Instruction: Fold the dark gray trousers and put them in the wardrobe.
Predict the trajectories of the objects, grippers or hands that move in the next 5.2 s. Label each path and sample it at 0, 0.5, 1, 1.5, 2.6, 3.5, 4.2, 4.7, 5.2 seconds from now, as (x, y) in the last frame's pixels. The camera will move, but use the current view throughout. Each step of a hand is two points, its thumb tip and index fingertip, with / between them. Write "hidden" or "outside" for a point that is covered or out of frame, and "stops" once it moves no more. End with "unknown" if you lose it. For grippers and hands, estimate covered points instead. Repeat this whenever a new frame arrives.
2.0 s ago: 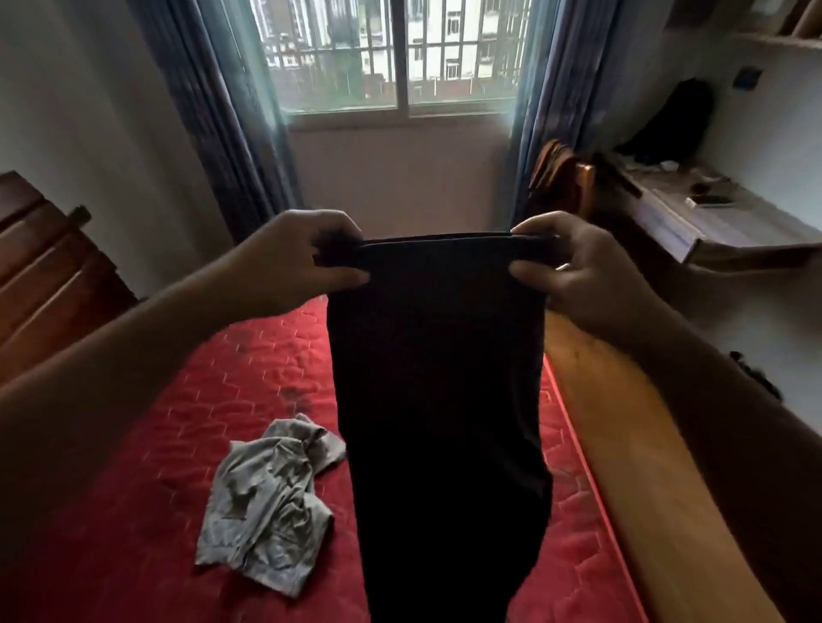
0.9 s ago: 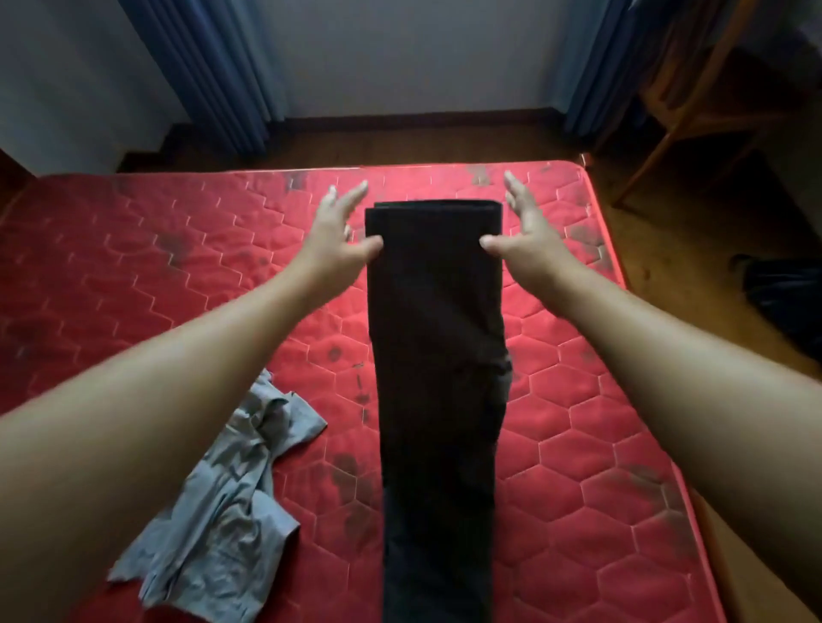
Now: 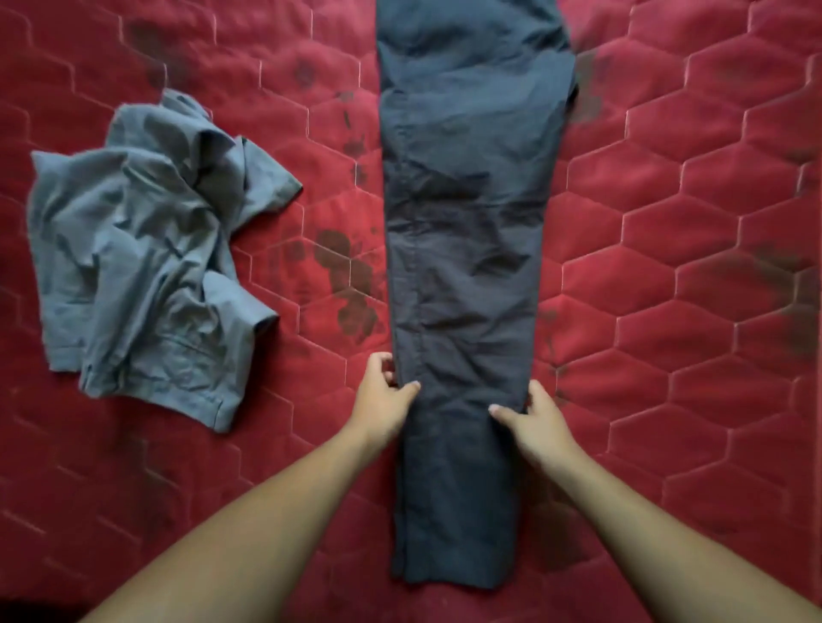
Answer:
dark gray trousers: (465, 257) (466, 272) (465, 307) (469, 239) stops
left hand: (413, 388)/(402, 364) (405, 455)/(406, 442) (399, 485)/(394, 486) (397, 512)/(379, 466) (449, 184)/(440, 154) (443, 37)/(427, 28) (441, 17)/outside (451, 66)/(438, 16) (447, 104)/(437, 60)
right hand: (490, 414)/(503, 396) (477, 455)/(474, 462) (491, 496)/(486, 494) (499, 510)/(521, 487) (472, 172)/(489, 146) (476, 38)/(493, 11) (471, 17)/outside (472, 13)/outside (469, 161)/(488, 113)

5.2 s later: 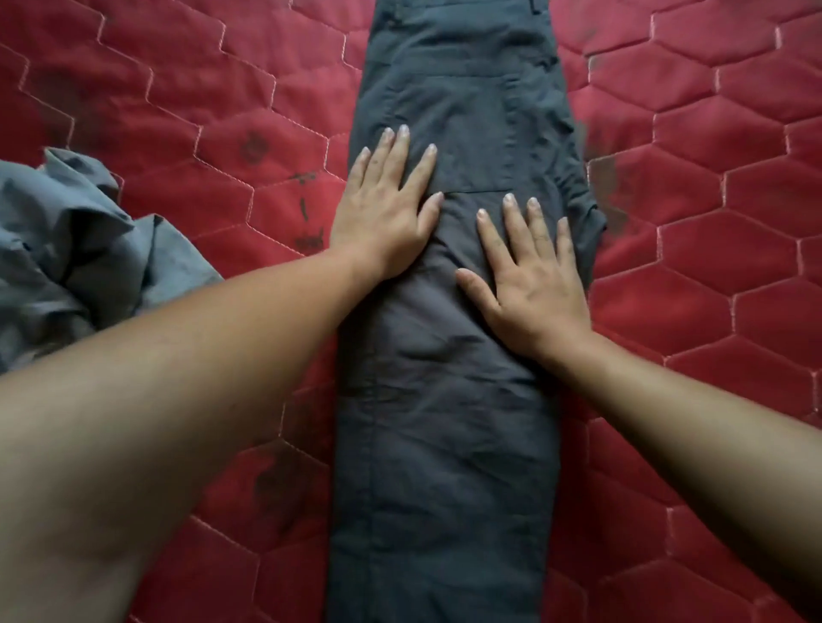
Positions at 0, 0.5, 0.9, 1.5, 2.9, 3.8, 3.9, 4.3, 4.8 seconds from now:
dark gray trousers: (452, 334) (452, 334) (452, 334) (452, 334) outside (459, 388) (461, 365) (463, 373) (455, 406)
left hand: (434, 199)/(424, 148) (418, 469)/(413, 402) outside/(398, 587) outside outside (387, 355)/(353, 323) (393, 423)/(351, 383) (374, 579)/(362, 563) outside
right hand: (460, 272)/(486, 214) (447, 489)/(466, 416) outside/(458, 615) outside outside (533, 355)/(529, 388) (513, 405)/(523, 407) (504, 619)/(505, 583) outside

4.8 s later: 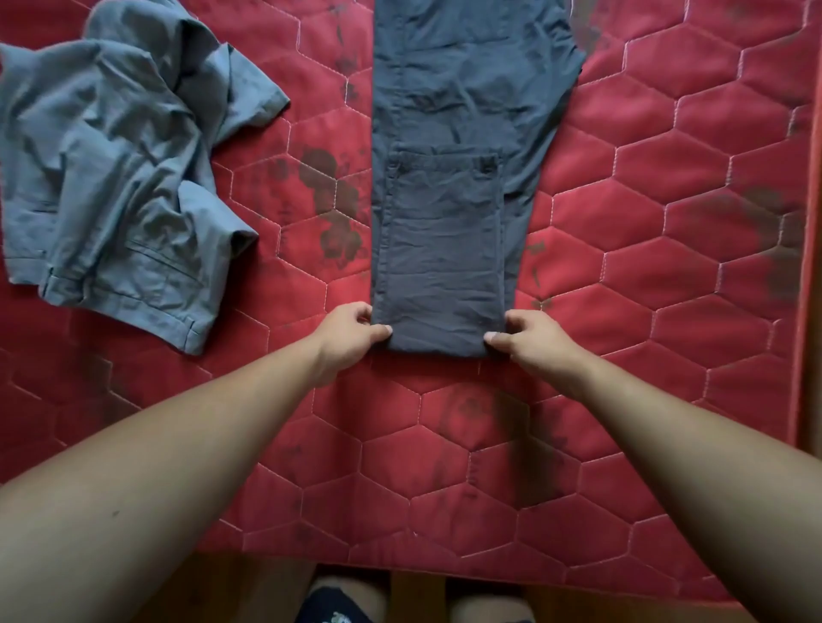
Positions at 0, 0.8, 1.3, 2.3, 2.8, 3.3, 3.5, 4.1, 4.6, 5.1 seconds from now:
dark gray trousers: (456, 167) (453, 210) (454, 140) (459, 152) (458, 232) (455, 234) (456, 241) (459, 216) (461, 216) (461, 202)
left hand: (391, 334)/(387, 329) (392, 248)/(400, 224) (380, 92)/(396, 78) (382, 333)/(374, 310) (370, 424)/(366, 424) (379, 277)/(378, 248) (380, 254)/(396, 236) (395, 74)/(403, 57) (412, 94)/(402, 74) (440, 103)/(431, 47)
right hand: (484, 341)/(493, 344) (494, 257)/(484, 227) (500, 120)/(484, 86) (492, 336)/(497, 325) (482, 426)/(487, 418) (488, 290)/(473, 274) (484, 248)/(473, 227) (471, 75)/(475, 51) (476, 94)/(481, 70) (458, 93)/(474, 45)

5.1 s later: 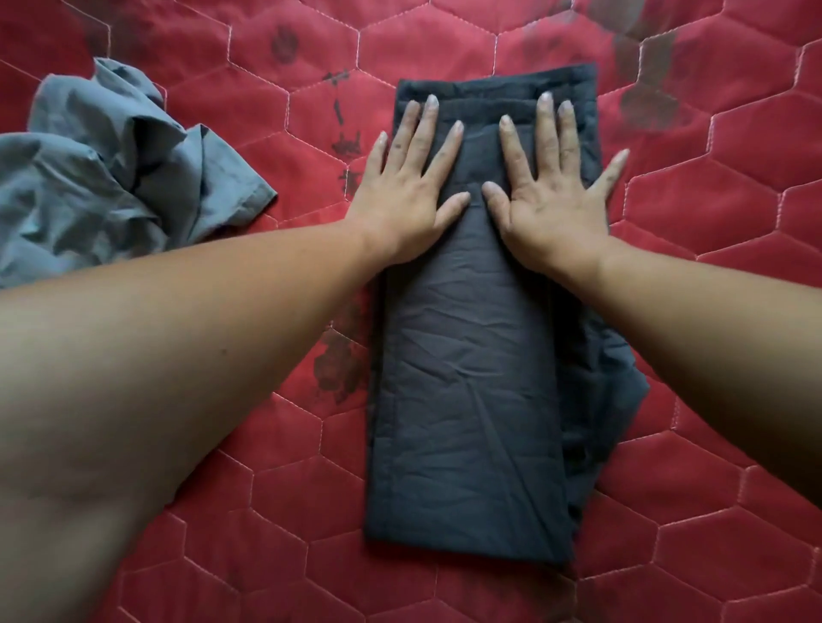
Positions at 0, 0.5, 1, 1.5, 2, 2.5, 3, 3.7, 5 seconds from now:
dark gray trousers: (488, 321) (488, 321) (488, 321) (488, 321) (488, 321) (488, 321) (488, 326) (479, 388) (472, 293)
left hand: (464, 197)/(453, 126) (462, 196)/(452, 127) (468, 345)/(463, 277) (457, 443)/(456, 376) (449, 491)/(447, 423) (448, 535)/(440, 460) (388, 520)/(401, 499) (381, 569)/(379, 556) (408, 238)/(402, 173)
right hand: (487, 183)/(508, 122) (484, 181)/(502, 121) (493, 343)/(503, 281) (505, 441)/(515, 375) (495, 499)/(511, 428) (483, 564)/(499, 468) (541, 555)/(522, 520) (569, 587)/(578, 566) (506, 245)/(521, 182)

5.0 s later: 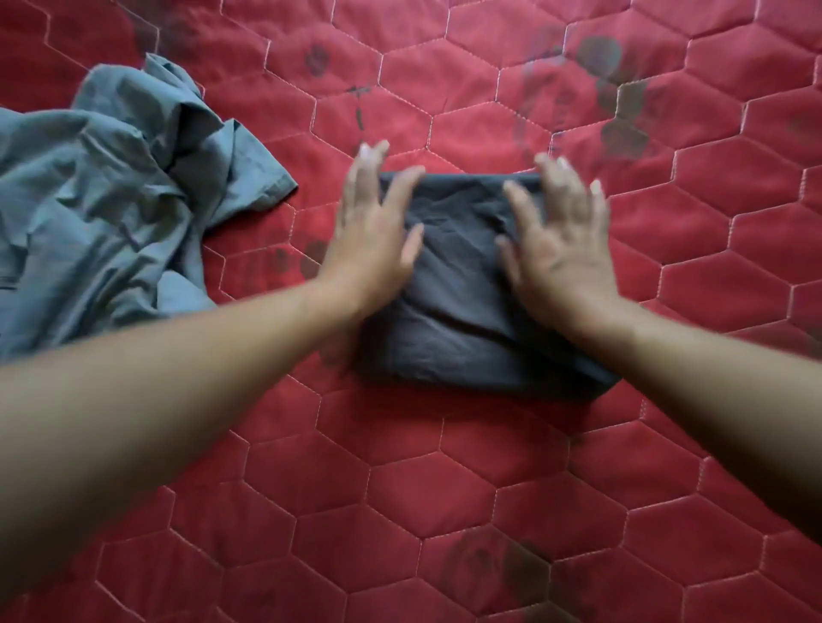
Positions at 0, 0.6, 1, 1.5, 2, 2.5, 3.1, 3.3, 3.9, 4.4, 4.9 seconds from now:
dark gray trousers: (469, 285) (469, 285) (469, 285) (475, 306) (463, 491) (500, 399) (474, 369) (474, 369) (474, 369) (468, 371) (450, 441)
left hand: (416, 228)/(415, 172) (451, 291)/(449, 228) (442, 320)/(453, 269) (454, 242)/(444, 182) (419, 410)/(415, 365) (413, 354)/(428, 312) (410, 474)/(416, 426) (448, 382)/(443, 324) (437, 346)/(434, 269) (395, 360)/(397, 331) (356, 457)/(374, 373)
right hand: (501, 241)/(516, 189) (466, 294)/(483, 225) (484, 331)/(493, 273) (474, 249)/(493, 187) (501, 414)/(512, 369) (611, 357)/(615, 327) (487, 511)/(502, 463) (468, 402)/(496, 334) (489, 349)/(506, 274) (516, 383)/(529, 352) (504, 488)/(500, 389)

